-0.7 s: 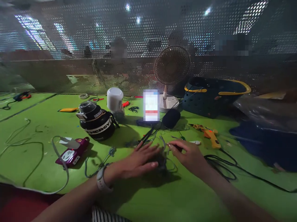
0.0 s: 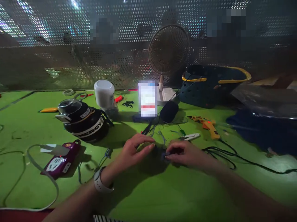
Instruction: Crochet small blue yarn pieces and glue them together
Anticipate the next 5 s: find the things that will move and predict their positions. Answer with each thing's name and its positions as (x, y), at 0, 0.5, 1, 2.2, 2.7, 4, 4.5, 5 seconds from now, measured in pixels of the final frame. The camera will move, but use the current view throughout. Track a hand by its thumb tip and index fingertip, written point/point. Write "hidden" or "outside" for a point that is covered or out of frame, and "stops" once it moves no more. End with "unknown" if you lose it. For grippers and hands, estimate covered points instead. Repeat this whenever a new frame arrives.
blue crocheted piece with yarn tails: (164, 157) (165, 149) (164, 157) (163, 159) (174, 146) (174, 151) (167, 137) (159, 135)
bunch of blue crocheted petals: (137, 118) (137, 118) (135, 116) (155, 138) stops
white thread snips: (191, 137) (191, 137) (191, 137) (191, 137) (191, 137) (191, 137) (187, 138) (189, 146)
left hand: (152, 145)/(156, 142) (119, 122)/(121, 119) (134, 122)/(138, 113) unknown
right hand: (166, 158)/(166, 158) (170, 146)/(171, 148) (169, 152)/(165, 152) (168, 152)/(165, 155) (171, 140)/(168, 143) (173, 151)/(169, 154) (186, 129)/(189, 132) (187, 137)/(183, 133)

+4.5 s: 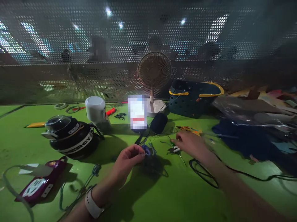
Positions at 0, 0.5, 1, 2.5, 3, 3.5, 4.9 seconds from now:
blue crocheted piece with yarn tails: (146, 151) (145, 151) (145, 152) (153, 155) (154, 155) (153, 158) (154, 159)
green-handled crochet hook: (177, 151) (172, 145) (169, 140) (160, 152) (157, 151) (157, 148) (155, 151)
white thread snips: (176, 149) (177, 156) (180, 150) stops
left hand: (147, 155)/(144, 154) (148, 153)/(145, 147) (147, 150)/(144, 151) (148, 153)/(150, 149) (151, 158)/(149, 149) (150, 157)/(149, 156) (153, 161)/(154, 154)
right hand: (175, 140)/(178, 143) (177, 148)/(173, 143) (172, 144)/(170, 139) (160, 148)/(157, 149) (166, 152)/(157, 149) (160, 158)/(156, 155) (156, 157)/(160, 162)

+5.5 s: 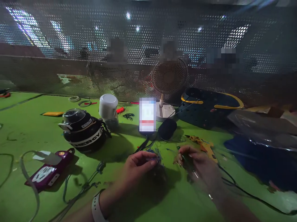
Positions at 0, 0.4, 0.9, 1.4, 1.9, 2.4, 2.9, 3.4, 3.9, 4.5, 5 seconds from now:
blue crocheted piece with yarn tails: (158, 160) (155, 156) (153, 154) (152, 154) (152, 153) (153, 155) (152, 156) stops
green-handled crochet hook: (187, 162) (182, 156) (170, 167) (166, 166) (163, 166) (162, 166) (167, 165) (166, 162) (163, 165) (163, 164) (161, 163)
left hand: (158, 162)/(155, 156) (155, 159)/(152, 147) (152, 156)/(149, 144) (152, 155)/(149, 145) (151, 155)/(149, 146) (150, 154)/(150, 151) (150, 153)/(151, 150) (150, 152)/(149, 148) (148, 152)/(149, 149) stops
right hand: (187, 154)/(181, 152) (190, 156)/(183, 156) (173, 166)/(165, 160) (168, 172)/(159, 160) (166, 175)/(157, 162) (161, 177)/(154, 165) (162, 166)/(161, 177) (166, 166)/(157, 155) (164, 166)/(154, 158) (166, 167)/(159, 158) (166, 169)/(159, 156)

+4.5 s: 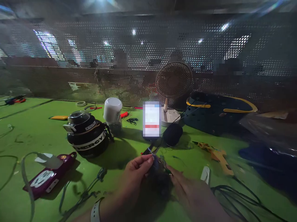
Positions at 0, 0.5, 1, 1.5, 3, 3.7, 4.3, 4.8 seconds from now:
left hand: (155, 158)/(155, 157) (154, 158)/(154, 157) (153, 157)/(154, 158) (152, 157)/(154, 158) (153, 158)/(154, 159) (161, 168)/(160, 165) (159, 163)/(159, 164) (158, 162)/(156, 165)
right hand: (173, 177)/(164, 166) (174, 178)/(165, 163) (168, 177)/(159, 164) (170, 179)/(160, 164) (170, 180)/(160, 164) (164, 183)/(161, 161) (167, 182)/(159, 166) (169, 179)/(159, 167)

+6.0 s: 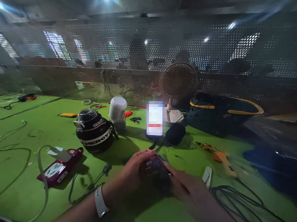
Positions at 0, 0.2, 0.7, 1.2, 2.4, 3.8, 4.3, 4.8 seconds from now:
blue crocheted piece with yarn tails: (157, 162) (158, 162) (161, 161) (164, 167) (167, 177) (167, 171) (164, 172) (163, 173)
green-handled crochet hook: (169, 172) (171, 171) (174, 173) (177, 178) (177, 176) (175, 175) (177, 175) (184, 181)
left hand: (155, 151)/(155, 156) (157, 158)/(157, 154) (163, 160)/(160, 155) (164, 173)/(164, 159) (169, 174)/(164, 168) (168, 173)/(166, 168) (169, 172)/(166, 170) (167, 177)/(161, 172)
right hand: (172, 178)/(161, 164) (174, 176)/(163, 162) (174, 174)/(165, 163) (166, 174)/(166, 173) (170, 173)/(166, 180) (165, 177)/(168, 170) (168, 172)/(169, 175) (171, 175)/(171, 180)

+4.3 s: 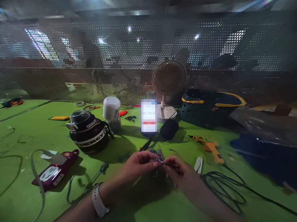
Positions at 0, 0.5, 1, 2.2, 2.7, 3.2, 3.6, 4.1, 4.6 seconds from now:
blue crocheted piece with yarn tails: (158, 165) (157, 166) (157, 163) (157, 163) (160, 162) (160, 163) (161, 163) (168, 163) (166, 168)
green-handled crochet hook: (170, 166) (177, 171) (178, 170) (182, 171) (178, 170) (181, 167) (192, 161) (187, 157) (184, 164)
left hand: (162, 164)/(160, 162) (160, 168)/(155, 165) (160, 167)/(154, 165) (159, 160)/(155, 164) (161, 157)/(158, 163) (160, 159)/(158, 165) (160, 158)/(158, 162) (171, 190)/(169, 179) (169, 177)/(163, 170)
right hand: (162, 164)/(163, 167) (165, 167)/(165, 171) (166, 166)/(166, 172) (171, 179)/(172, 178) (162, 170)/(165, 163) (164, 169)/(167, 157) (174, 153)/(174, 155) (172, 155)/(175, 161) (167, 162)/(169, 168)

